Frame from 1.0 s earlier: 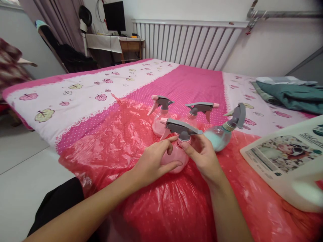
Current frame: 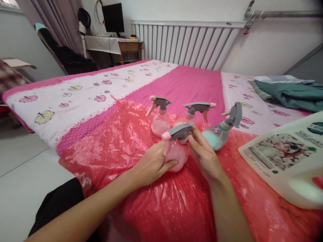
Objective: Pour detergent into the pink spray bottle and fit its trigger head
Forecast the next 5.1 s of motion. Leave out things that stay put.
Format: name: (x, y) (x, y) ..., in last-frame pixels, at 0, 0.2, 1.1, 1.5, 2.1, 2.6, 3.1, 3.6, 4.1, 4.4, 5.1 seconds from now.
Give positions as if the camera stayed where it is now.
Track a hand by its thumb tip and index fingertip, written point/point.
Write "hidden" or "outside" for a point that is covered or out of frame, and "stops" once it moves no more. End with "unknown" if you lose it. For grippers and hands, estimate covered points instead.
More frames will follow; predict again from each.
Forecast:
grey and pink trigger head: (180, 132) (188, 134) (193, 129) (193, 127) (187, 126) (191, 132) (189, 133) (193, 132) (196, 128) stops
left hand: (179, 161)/(179, 142) (180, 162)/(184, 136) (178, 163)/(180, 133) (179, 164)/(181, 134) (179, 163)/(181, 133) (178, 164)/(182, 136) (178, 163)/(182, 137) (178, 162)/(180, 133) (178, 163)/(181, 134) (180, 165)/(183, 136) (179, 164)/(184, 137)
right hand: (187, 135)/(179, 128) (189, 132)/(183, 128) (197, 128)/(198, 123) (192, 133)/(185, 126) (197, 132)/(188, 126) (200, 128)/(200, 123) (198, 136)/(197, 123) (185, 142)/(191, 118) (200, 128)/(209, 121) (199, 132)/(197, 113) (205, 131)/(201, 123)

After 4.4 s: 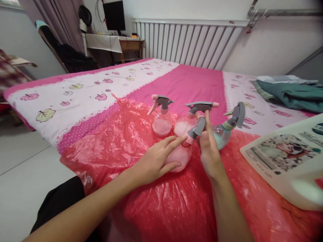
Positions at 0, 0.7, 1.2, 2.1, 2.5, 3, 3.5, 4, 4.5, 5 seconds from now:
grey and pink trigger head: (197, 128) (197, 127) (201, 142) (199, 133) (202, 134) (191, 127) (191, 130) (193, 134) (199, 140) (194, 135)
left hand: (182, 164)/(185, 136) (182, 164)/(186, 136) (182, 163)/(184, 135) (181, 163)/(185, 135) (182, 165)/(190, 139) (181, 164)/(191, 140) (181, 163)/(191, 140) (182, 164)/(191, 141) (182, 165)/(190, 144) (181, 163)/(188, 142)
right hand: (202, 132)/(200, 112) (208, 130)/(205, 122) (202, 134)/(195, 124) (223, 129)/(205, 120) (215, 126)/(216, 119) (192, 136)/(191, 122) (199, 134)/(199, 123) (202, 132)/(198, 126) (200, 132)/(198, 131) (200, 151)/(189, 123)

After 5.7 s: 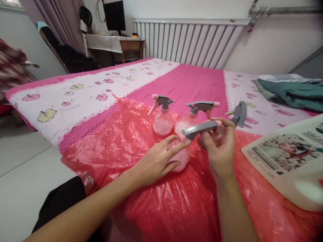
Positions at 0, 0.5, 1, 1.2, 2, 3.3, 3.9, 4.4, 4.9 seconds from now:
grey and pink trigger head: (200, 129) (198, 128) (190, 124) (192, 126) (191, 135) (192, 135) (199, 138) (201, 135) (201, 131)
left hand: (180, 163)/(190, 141) (181, 163)/(190, 141) (181, 164)/(189, 141) (182, 165)/(184, 136) (180, 162)/(184, 136) (181, 163)/(179, 140) (182, 164)/(185, 133) (181, 164)/(183, 132) (182, 165)/(185, 135)
right hand: (201, 131)/(210, 121) (199, 129)/(198, 128) (200, 134)/(192, 124) (206, 129)/(195, 127) (198, 135)/(193, 117) (188, 137)/(190, 121) (203, 141)/(194, 115) (206, 137)/(207, 118) (217, 127)/(206, 117)

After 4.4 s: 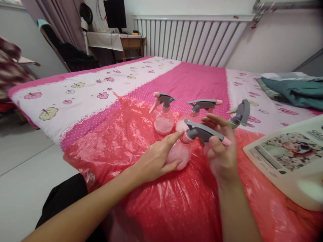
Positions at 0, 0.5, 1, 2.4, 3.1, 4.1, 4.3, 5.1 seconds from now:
grey and pink trigger head: (203, 133) (203, 129) (196, 122) (205, 140) (201, 126) (188, 128) (187, 138) (195, 129)
left hand: (182, 162)/(184, 130) (183, 163)/(187, 133) (183, 163)/(185, 133) (182, 162)/(184, 135) (182, 161)/(185, 134) (184, 163)/(185, 134) (182, 162)/(186, 138) (182, 161)/(184, 136)
right hand: (208, 134)/(209, 116) (220, 125)/(208, 114) (197, 137)/(201, 115) (248, 128)/(206, 116) (218, 126)/(214, 119) (195, 147)/(200, 113) (187, 155)/(190, 118) (209, 131)/(207, 117)

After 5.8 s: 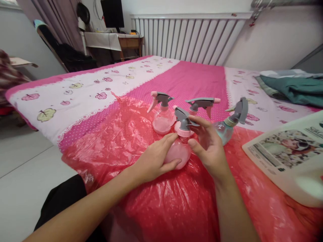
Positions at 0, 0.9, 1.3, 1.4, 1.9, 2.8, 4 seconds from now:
grey and pink trigger head: (183, 120) (187, 122) (190, 121) (190, 122) (191, 124) (194, 124) (197, 123)
left hand: (180, 161)/(183, 135) (181, 162)/(183, 136) (181, 162)/(183, 135) (181, 162)/(183, 135) (182, 162)/(184, 135) (181, 161)/(183, 135) (183, 164)/(175, 138)
right hand: (186, 140)/(191, 117) (202, 134)/(200, 131) (211, 132)/(202, 134) (200, 139)/(200, 136) (203, 134)/(211, 129) (209, 130)/(209, 125) (194, 133)/(205, 127)

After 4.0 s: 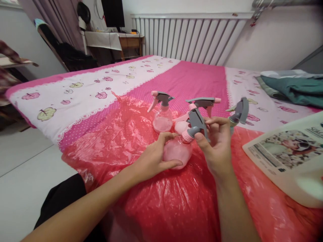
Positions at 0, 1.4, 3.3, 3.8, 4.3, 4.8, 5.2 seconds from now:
grey and pink trigger head: (197, 123) (205, 126) (194, 121) (198, 121) (193, 129) (194, 127) (211, 121)
round pink spray bottle: (178, 153) (180, 155) (182, 149) (180, 150) (179, 152) (180, 151) (184, 149)
left hand: (183, 164)/(175, 138) (183, 175)/(185, 138) (146, 166)/(147, 158) (178, 164)/(174, 137) (176, 160)/(172, 137) (180, 159)/(175, 136) (180, 158)/(177, 133)
right hand: (194, 133)/(205, 126) (214, 128)/(212, 128) (200, 125)/(202, 127) (206, 124)/(206, 124) (200, 137)/(203, 139) (204, 137)/(209, 138) (220, 129)/(221, 130)

